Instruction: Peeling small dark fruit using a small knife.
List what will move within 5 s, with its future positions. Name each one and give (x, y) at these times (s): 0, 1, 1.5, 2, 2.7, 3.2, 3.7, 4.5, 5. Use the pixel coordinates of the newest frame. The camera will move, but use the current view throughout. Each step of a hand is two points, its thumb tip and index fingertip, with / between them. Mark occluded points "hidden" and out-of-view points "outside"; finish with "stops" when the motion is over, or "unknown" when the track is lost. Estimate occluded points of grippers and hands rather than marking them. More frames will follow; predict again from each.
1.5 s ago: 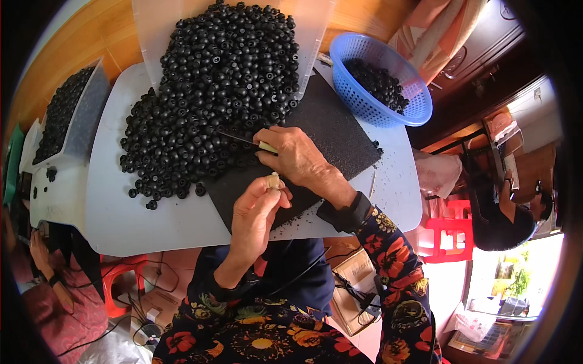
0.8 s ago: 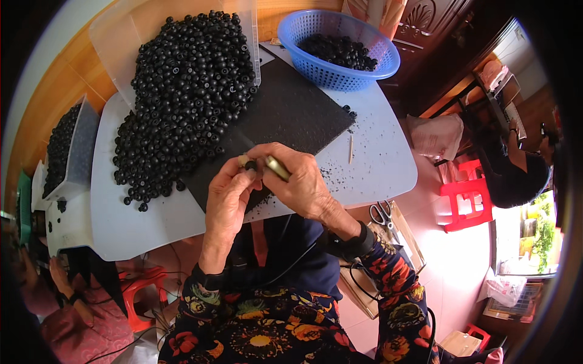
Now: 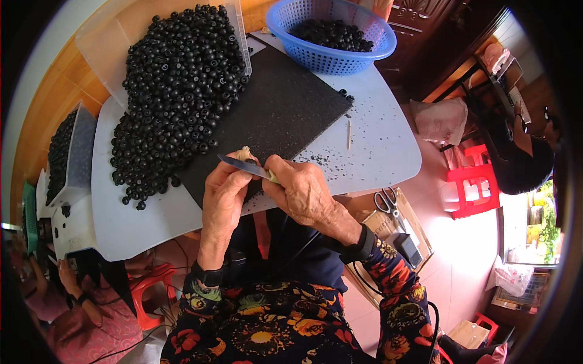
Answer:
small knife with pale green handle: (255, 170) (294, 137) (282, 151) (320, 29) (243, 130) (281, 138) (263, 170) stops
small dark round fruit: (251, 163) (261, 178) (263, 168) hidden hidden hidden hidden hidden hidden
small dark round fruit: hidden hidden hidden hidden (245, 146) (246, 161) (253, 162) stops
left hand: (246, 170)/(252, 154) (258, 187)/(264, 171) (264, 176)/(267, 160) (245, 177)/(253, 170) (232, 161)/(239, 154) (245, 167)/(250, 155) (250, 169)/(254, 159) stops
right hand: (266, 182)/(276, 176) (294, 149)/(299, 153) (262, 170)/(275, 170) (299, 42)/(313, 33) (248, 153)/(246, 137) (277, 157)/(274, 154) (269, 183)/(282, 174) (270, 181)/(278, 172) (269, 181)/(278, 172)

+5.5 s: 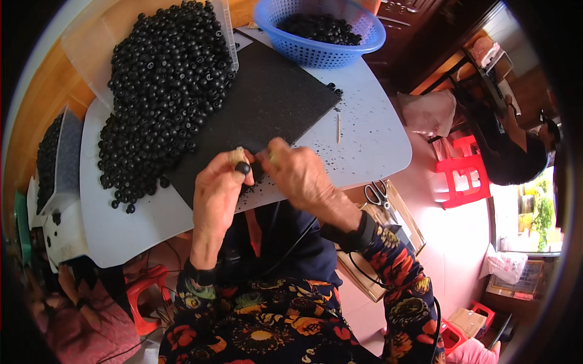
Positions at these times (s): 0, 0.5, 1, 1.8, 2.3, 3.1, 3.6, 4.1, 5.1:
small knife with pale green handle: (262, 155) (274, 137) (283, 134) (197, 133) (234, 121) (270, 139) (276, 139) (244, 168) (245, 169)
small dark round fruit: hidden hidden hidden hidden (231, 140) (242, 155) (247, 162) (237, 157) (239, 160)
left hand: (238, 174)/(245, 160) (242, 175)/(246, 159) (246, 170)/(254, 157) (224, 190)/(237, 193) (218, 163)/(217, 152) (241, 161)/(238, 147) (244, 165)/(242, 150) (234, 163)/(238, 149) (235, 166)/(240, 153)
right hand: (261, 166)/(273, 160) (262, 150)/(265, 169) (262, 153)/(261, 156) (207, 140)/(202, 130) (232, 151)/(234, 134) (257, 155)/(253, 163) (258, 154)/(262, 161) (258, 179)/(265, 170) (258, 176)/(266, 168)

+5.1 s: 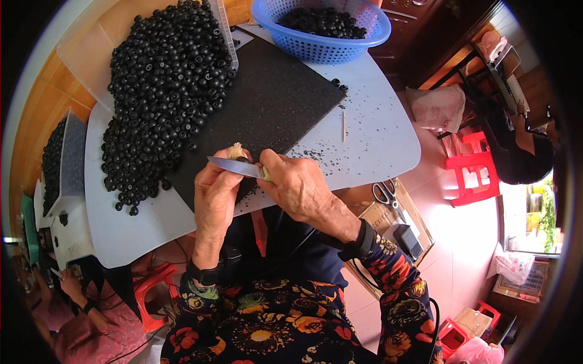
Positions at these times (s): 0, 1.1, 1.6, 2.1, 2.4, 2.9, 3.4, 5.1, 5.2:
small knife with pale green handle: (249, 169) (286, 130) (313, 44) (190, 143) (229, 118) (265, 132) (280, 138) (281, 142) (273, 142)
left hand: (237, 167)/(243, 154) (251, 168)/(256, 152) (236, 177)/(234, 160) (236, 192)/(243, 192) (219, 172)/(215, 159) (245, 165)/(244, 153) (249, 163)/(254, 149) (245, 174)/(250, 158) (249, 174)/(253, 158)
right hand: (262, 177)/(271, 168) (270, 148)/(266, 158) (288, 61)/(297, 56) (202, 152)/(196, 139) (226, 142)/(223, 138) (247, 152)/(249, 162) (271, 148)/(274, 154) (269, 153)/(273, 164) (260, 155)/(264, 173)

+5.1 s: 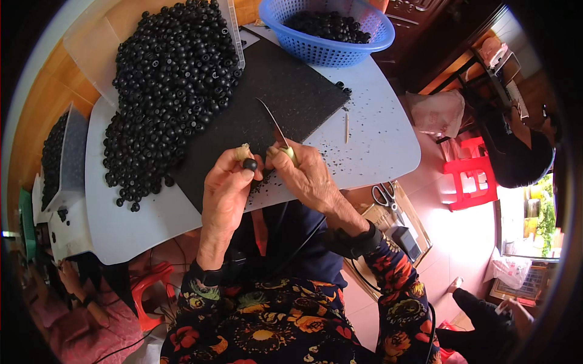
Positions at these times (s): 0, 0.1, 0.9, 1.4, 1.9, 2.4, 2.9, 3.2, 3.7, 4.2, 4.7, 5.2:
small knife with pale green handle: (284, 141) (276, 141) (283, 139) (277, 139) (336, 14) (217, 73) (219, 102) (254, 96) (244, 130) (245, 141) (249, 141) (272, 128)
left hand: (249, 172)/(254, 156) (253, 172)/(256, 156) (257, 170)/(261, 156) (261, 169)/(262, 156) (244, 159)/(246, 146) (227, 155)/(230, 141) (222, 153)/(228, 137) (219, 151)/(222, 135) (227, 155)/(232, 146) (236, 155)/(235, 137) (245, 155)/(244, 139) (253, 164)/(246, 145)
right hand: (272, 152)/(276, 163) (264, 153)/(267, 172) (271, 159)/(269, 168) (267, 156)/(271, 170) (311, 21)/(329, 20) (216, 82)/(222, 69) (223, 109)/(224, 97) (252, 101)/(248, 95) (258, 141)/(254, 123) (249, 158)/(243, 145) (254, 159)/(243, 149) (253, 157)/(254, 157)

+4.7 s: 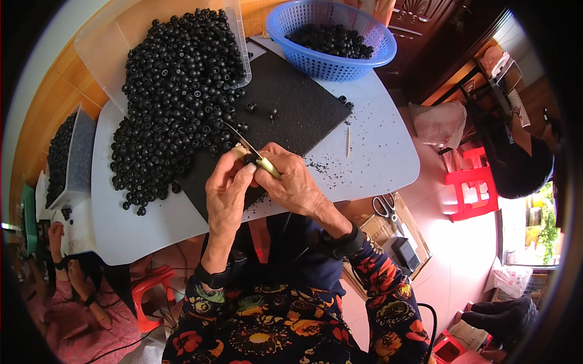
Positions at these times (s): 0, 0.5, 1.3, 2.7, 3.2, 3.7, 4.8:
small knife with pale green handle: (255, 153) (277, 141) (263, 174) (257, 180) (269, 150) (273, 161) (253, 185)
small dark round fruit: (250, 160) (254, 167) (246, 168) (251, 172) (244, 189) (251, 184) (248, 177)
left hand: (251, 167)/(251, 151) (258, 175)/(252, 157) (247, 174)/(247, 163) (248, 177)/(252, 166) (242, 197)/(250, 180) (253, 190)/(253, 175) (244, 186)/(247, 172)
right hand: (259, 171)/(249, 160) (258, 168)/(259, 168) (270, 186)/(268, 175) (262, 190)/(275, 183) (267, 164)/(286, 167) (260, 182)/(264, 191) (261, 199)/(272, 190)

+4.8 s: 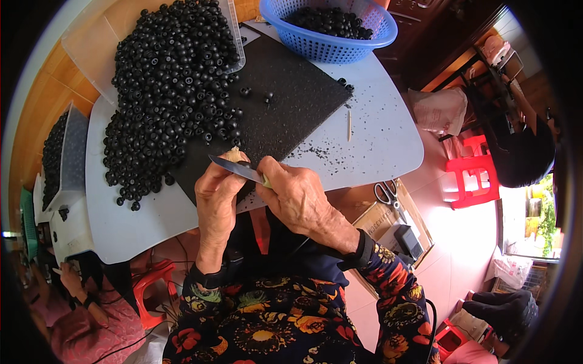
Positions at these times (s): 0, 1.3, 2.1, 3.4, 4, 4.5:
small knife with pale green handle: (249, 173) (261, 97) (269, 140) (282, 142) (257, 167) (255, 167)
small dark round fruit: (269, 96) hidden (251, 154) (248, 158) stops
left hand: (240, 174)/(242, 160) (254, 169)/(250, 148) (251, 160)/(259, 146) (250, 164)/(250, 147) (249, 164)/(251, 151) (244, 165)/(249, 149)
right hand: (258, 188)/(270, 178) (270, 109)/(269, 91) (264, 157)/(256, 147) (269, 158)/(270, 167) (268, 180)/(281, 172) (265, 182)/(278, 171)

